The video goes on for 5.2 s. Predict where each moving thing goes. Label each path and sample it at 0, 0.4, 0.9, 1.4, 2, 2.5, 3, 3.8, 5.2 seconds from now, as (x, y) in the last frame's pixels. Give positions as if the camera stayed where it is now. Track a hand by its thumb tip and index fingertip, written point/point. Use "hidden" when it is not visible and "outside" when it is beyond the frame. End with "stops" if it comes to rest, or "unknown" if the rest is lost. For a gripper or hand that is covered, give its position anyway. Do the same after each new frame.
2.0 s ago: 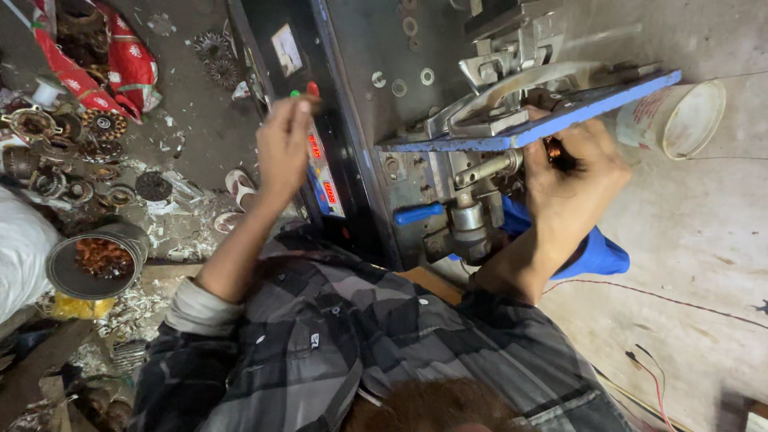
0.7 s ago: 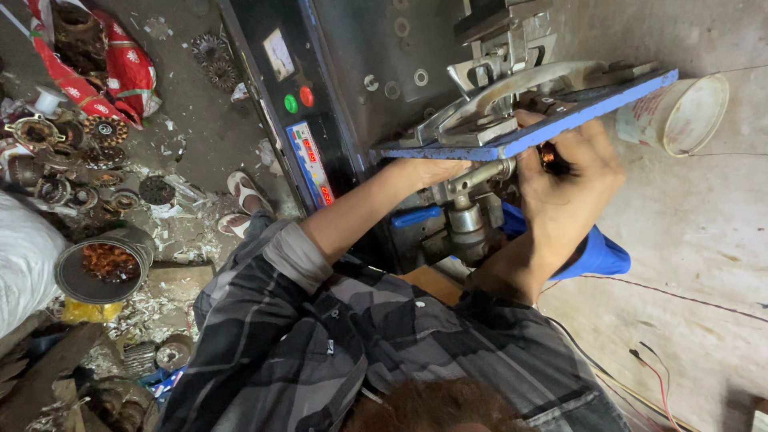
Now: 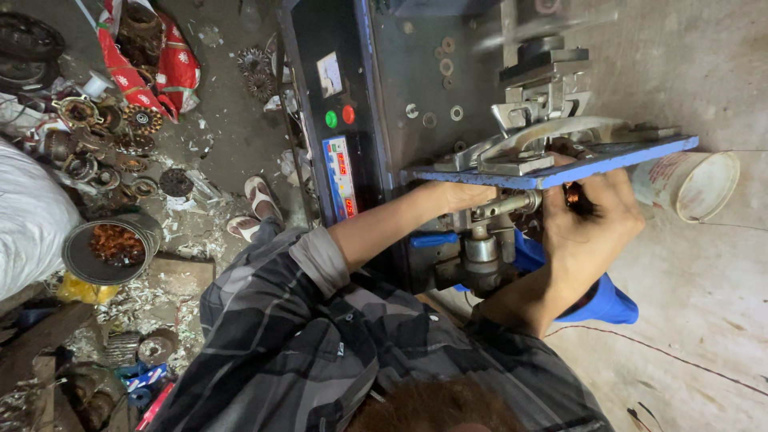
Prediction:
left hand: (504, 163)/(522, 153) (493, 156)/(516, 148) (514, 185)/(529, 170) (500, 159)/(521, 156) (493, 152)/(519, 151) (491, 164)/(514, 152) (500, 161)/(525, 155) (512, 184)/(527, 174) (505, 161)/(524, 159)

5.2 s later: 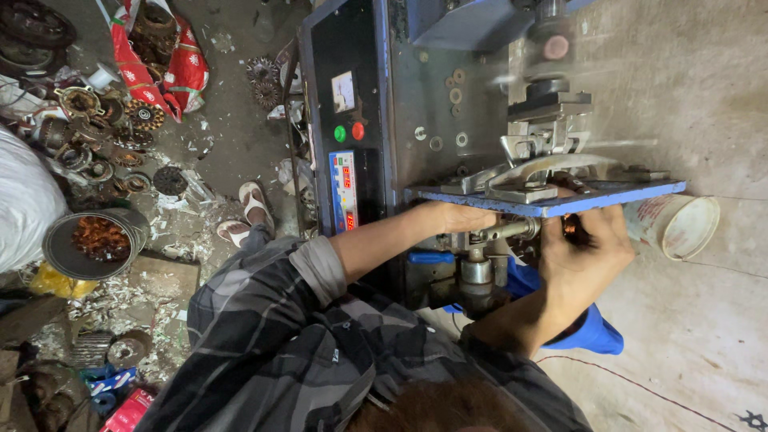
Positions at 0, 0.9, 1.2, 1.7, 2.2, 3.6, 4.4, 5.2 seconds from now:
right hand: (548, 205)/(563, 190) (549, 203)/(564, 189) (554, 205)/(572, 183) (557, 205)/(576, 184) stops

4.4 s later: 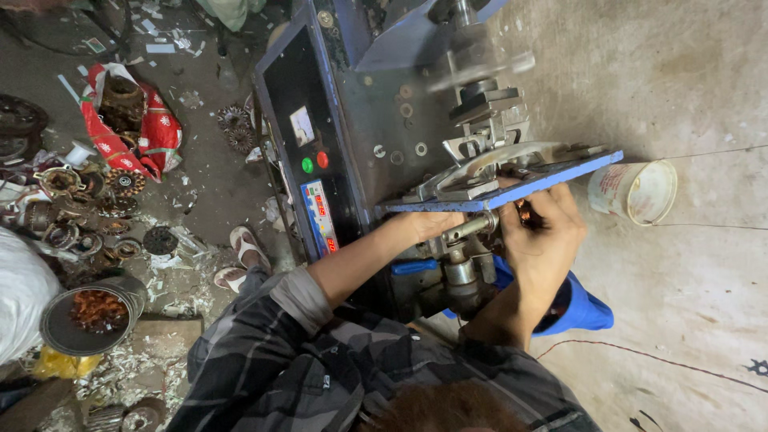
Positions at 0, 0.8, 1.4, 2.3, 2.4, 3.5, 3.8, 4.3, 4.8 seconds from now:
fan stator with copper windings: (500, 218) (503, 218) (507, 218) (512, 215) (506, 214) (503, 210) (504, 212) (492, 224) (486, 227)
perforated metal winding arm: hidden hidden hidden (519, 68) (524, 56) (539, 128) stops
left hand: (468, 193)/(482, 177) (465, 180)/(478, 174) (443, 251)/(459, 232) (431, 35)/(436, 86) (417, 35)/(421, 82) (478, 234)/(480, 190) (491, 238)/(479, 189) (477, 251)/(487, 209) (473, 255)/(483, 210)
right hand: (502, 200)/(510, 174) (502, 199)/(510, 175) (505, 200)/(514, 175) (511, 196)/(515, 176) (508, 195)/(513, 174) (506, 194)/(518, 177) (505, 199)/(528, 180) (493, 225)/(541, 199) (490, 216)/(499, 209)

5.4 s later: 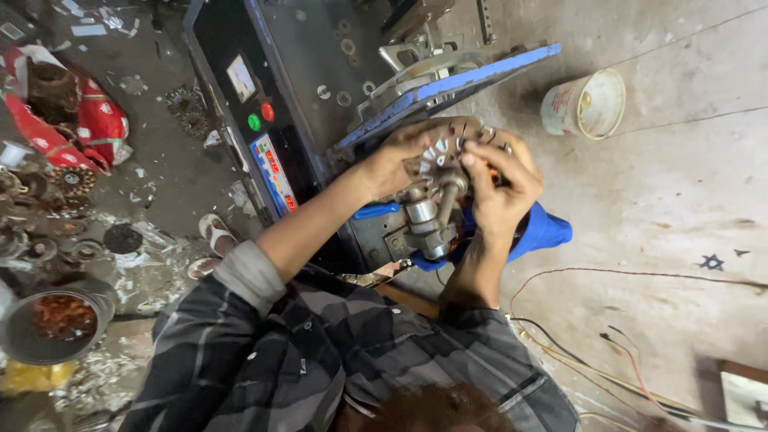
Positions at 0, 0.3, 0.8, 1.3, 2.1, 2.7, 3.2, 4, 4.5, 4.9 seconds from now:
fan stator with copper windings: (458, 166) (461, 153) (454, 148) (458, 151) (458, 149) (464, 146) (461, 160) (469, 145) stops
left hand: (429, 140)/(465, 124) (427, 118)/(446, 114) (430, 117)/(445, 116) (433, 120)/(445, 115) (433, 120)/(446, 117) (432, 121)/(446, 114) (314, 183)/(322, 182) (255, 184)/(261, 148) (341, 182)/(352, 172) (421, 148)/(436, 141)
right hand: (465, 154)/(475, 144) (465, 136)/(476, 123) (453, 130)/(461, 118) (461, 128)/(469, 115) (459, 126)/(466, 115) (458, 120)/(470, 110) (468, 132)/(473, 120) (472, 125)/(479, 101) (465, 120)/(471, 92) (464, 116)/(472, 89)

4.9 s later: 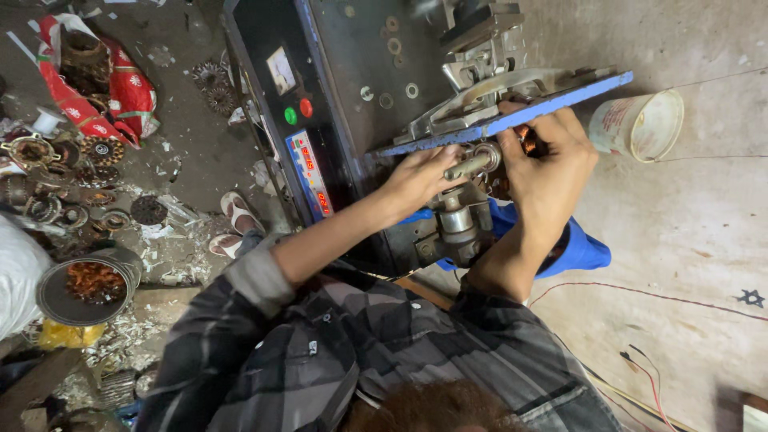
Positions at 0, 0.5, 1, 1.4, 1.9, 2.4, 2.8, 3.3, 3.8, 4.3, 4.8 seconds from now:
left hand: (449, 152)/(465, 145) (476, 138)/(489, 130) (470, 131)/(485, 120) (465, 143)/(481, 124) (459, 147)/(481, 133) (460, 139)/(481, 135) (465, 143)/(483, 135) (462, 152)/(481, 129) (456, 151)/(483, 135) (457, 156)/(480, 125) (463, 137)/(486, 131)
right hand: (501, 126)/(512, 100) (497, 136)/(504, 111) (498, 137)/(505, 106) (503, 139)/(509, 109) (506, 142)/(517, 109) (507, 143)/(521, 112) (510, 142)/(520, 104) stops

